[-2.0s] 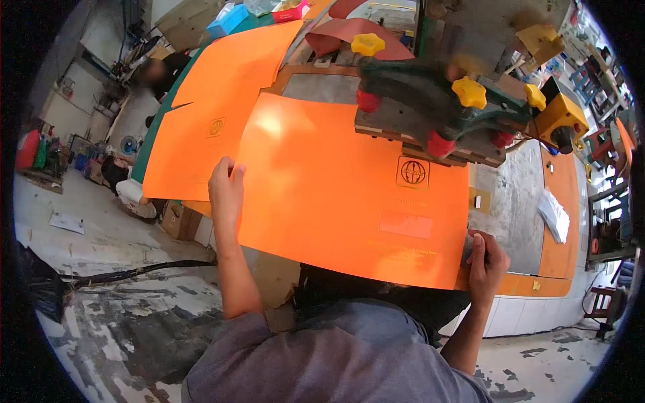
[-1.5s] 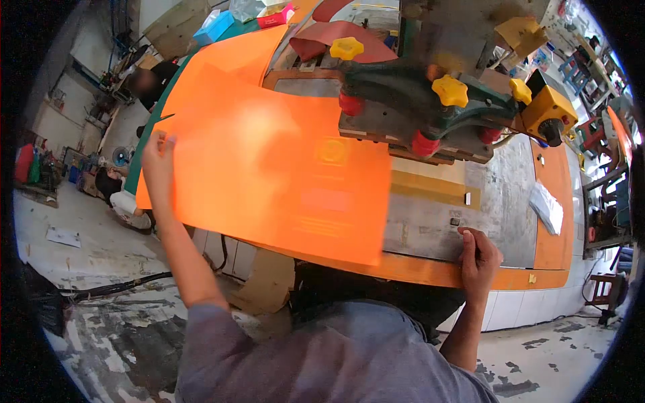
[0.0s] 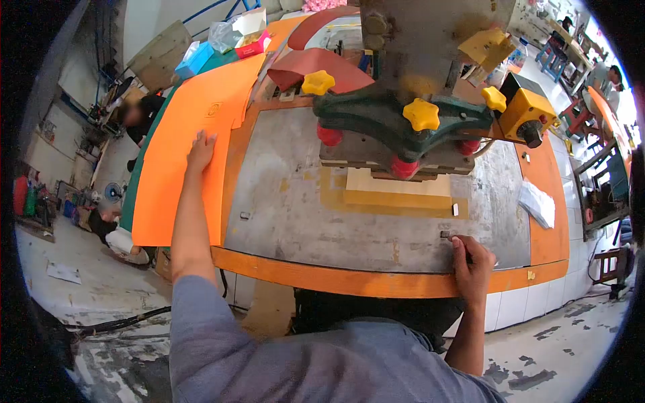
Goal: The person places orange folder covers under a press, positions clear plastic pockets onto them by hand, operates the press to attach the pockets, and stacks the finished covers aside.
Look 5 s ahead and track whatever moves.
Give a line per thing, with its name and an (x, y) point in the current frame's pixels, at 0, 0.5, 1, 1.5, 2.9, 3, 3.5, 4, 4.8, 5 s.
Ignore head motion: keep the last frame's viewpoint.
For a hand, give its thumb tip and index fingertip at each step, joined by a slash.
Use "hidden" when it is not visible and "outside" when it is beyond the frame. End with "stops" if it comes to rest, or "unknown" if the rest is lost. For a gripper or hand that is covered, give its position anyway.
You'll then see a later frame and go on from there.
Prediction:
orange folder cover with attached pocket: (192, 146) (208, 100) (220, 98) (220, 94) (227, 98) stops
orange folder cover with printed emblem: (174, 193) (174, 193) (174, 193) (174, 193) (182, 187) (184, 187) (186, 191) (189, 193) (270, 206) (310, 212)
left hand: (214, 135)/(201, 130) (226, 111)/(215, 109) (223, 123)/(219, 122) (229, 114)/(223, 113) (216, 186)/(207, 176) (212, 194)/(202, 185) (211, 191)/(208, 176) (205, 196)/(194, 209) (291, 220)/(279, 222) (326, 237)/(318, 232)

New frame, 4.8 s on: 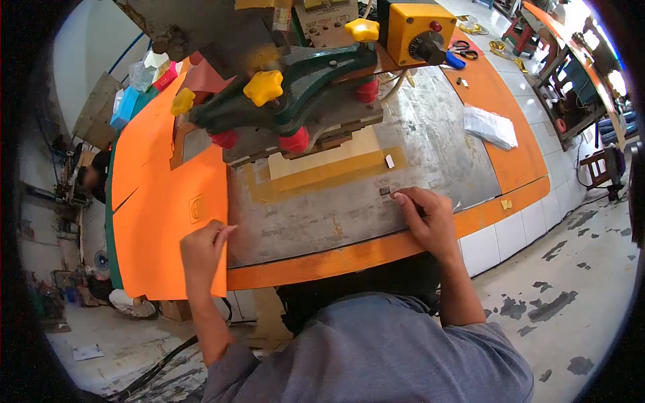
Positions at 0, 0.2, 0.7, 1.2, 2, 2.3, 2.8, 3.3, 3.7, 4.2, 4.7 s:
orange folder cover with printed emblem: (173, 228) (197, 224) (204, 227) (218, 225) (252, 210) (262, 207) (264, 186) (268, 167) (271, 161) (279, 163) (280, 164)
left hand: (228, 227)/(220, 232) (263, 232)/(257, 229) (234, 232)/(222, 208) (243, 226)/(228, 203) (285, 189)/(272, 163) (253, 197)/(246, 172) (254, 190)/(245, 165) (259, 168)/(255, 154) (265, 162)/(260, 150) (272, 165)/(262, 156) (273, 164)/(265, 149)

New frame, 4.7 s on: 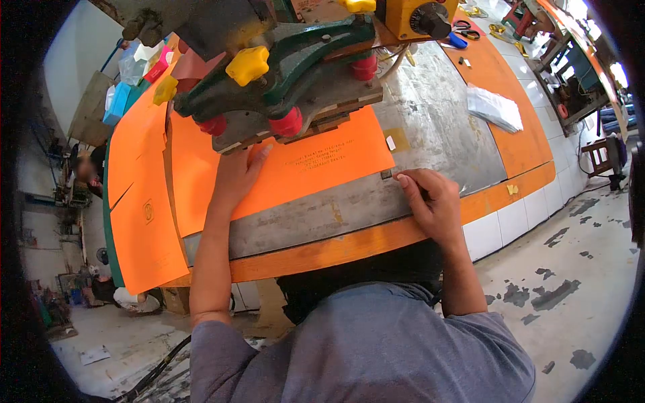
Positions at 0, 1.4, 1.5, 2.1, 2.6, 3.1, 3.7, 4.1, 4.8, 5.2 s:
orange folder cover with printed emblem: (275, 149) (266, 151) (268, 149) (272, 146) (252, 151) (255, 152) (269, 150) (275, 148) (273, 148) (270, 146)
left hand: (267, 150)/(258, 135) (186, 127)/(170, 124) (183, 121)/(168, 121) (169, 123)/(168, 126) (151, 113)/(149, 119) (164, 131)/(156, 124) (255, 200)/(249, 171) (258, 200)/(251, 171) (279, 216)/(279, 188) (281, 220)/(280, 190)
right hand: (402, 178)/(401, 175) (389, 187)/(385, 168) (389, 186)/(385, 167) unknown

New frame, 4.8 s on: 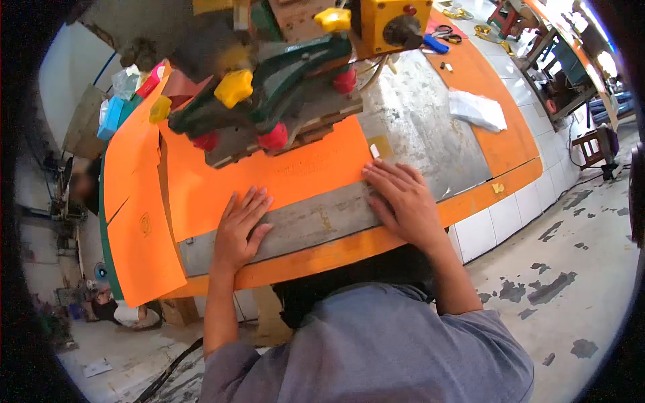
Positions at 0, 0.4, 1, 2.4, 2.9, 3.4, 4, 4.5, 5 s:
left hand: (271, 226)/(270, 198) (273, 229)/(271, 201) (282, 233)/(280, 203) (352, 234)/(344, 196) (350, 235)/(344, 199) (350, 235)/(343, 199) (352, 234)/(341, 201) (349, 234)/(341, 201) (351, 235)/(346, 203)
right hand: (375, 199)/(368, 171) (373, 200)/(371, 172) (373, 198)/(371, 174) (389, 184)/(385, 166) (382, 190)/(377, 173) (381, 187)/(378, 174) (378, 188)/(374, 171) (381, 186)/(377, 171) (408, 181)/(405, 165)

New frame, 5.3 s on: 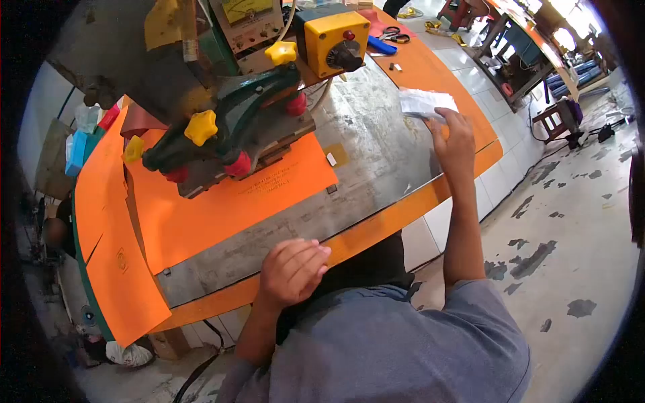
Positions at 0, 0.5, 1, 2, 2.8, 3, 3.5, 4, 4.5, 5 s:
clear plastic pocket: hidden (430, 102) (443, 98) (316, 224) (292, 236) (285, 228) (273, 234) (289, 241) (315, 250) (315, 257)
clear plastic pocket: hidden (429, 102) (443, 100) (325, 237) (319, 253) (324, 253) (430, 105) (423, 110) hidden hidden
left hand: (324, 265)/(325, 251) (353, 301)/(356, 289) (340, 280)/(343, 268) (328, 239)/(325, 226) (290, 229)/(303, 239) (284, 228)/(298, 228) (272, 234)/(272, 232) (284, 234)/(267, 206) (297, 236)/(301, 250) (281, 224)/(298, 227)
right hand: (436, 121)/(439, 111) (439, 114)/(440, 107) (454, 104)/(456, 103) (342, 232)/(338, 234) (327, 248)/(317, 233) (336, 236)/(332, 235) (439, 109)/(441, 114) (331, 210)/(327, 173) (317, 223)/(328, 225) (323, 226)/(332, 228)

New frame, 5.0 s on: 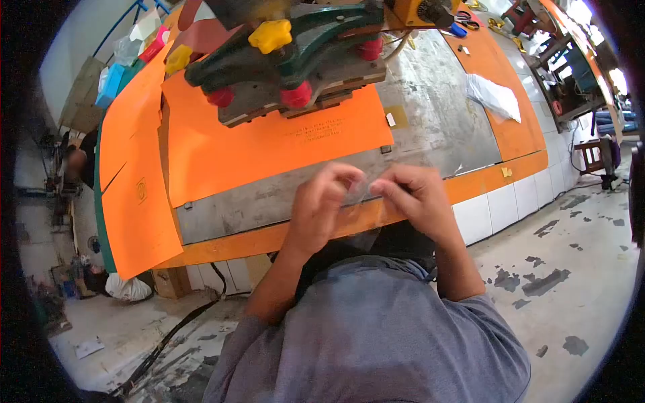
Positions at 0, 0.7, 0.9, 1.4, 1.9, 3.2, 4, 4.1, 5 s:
clear plastic pocket: (361, 214) (385, 189) (396, 183) (380, 208) (381, 210) (357, 216) (347, 223) (346, 224) (352, 229)
left hand: (336, 170)/(348, 179) (366, 193)/(366, 218) (360, 194)/(357, 223) (360, 203)/(351, 221) (351, 209)/(342, 231) (333, 206)/(329, 216) (325, 225)/(293, 183) (320, 228)/(302, 195) (323, 238)/(339, 231)
right hand: (376, 183)/(383, 188) (402, 155)/(405, 174) (426, 144)/(422, 155) (352, 258)/(357, 180) (385, 225)/(403, 167) (379, 197)/(384, 196) (365, 220)/(371, 218) (365, 223)/(371, 220) (366, 226)/(374, 222)

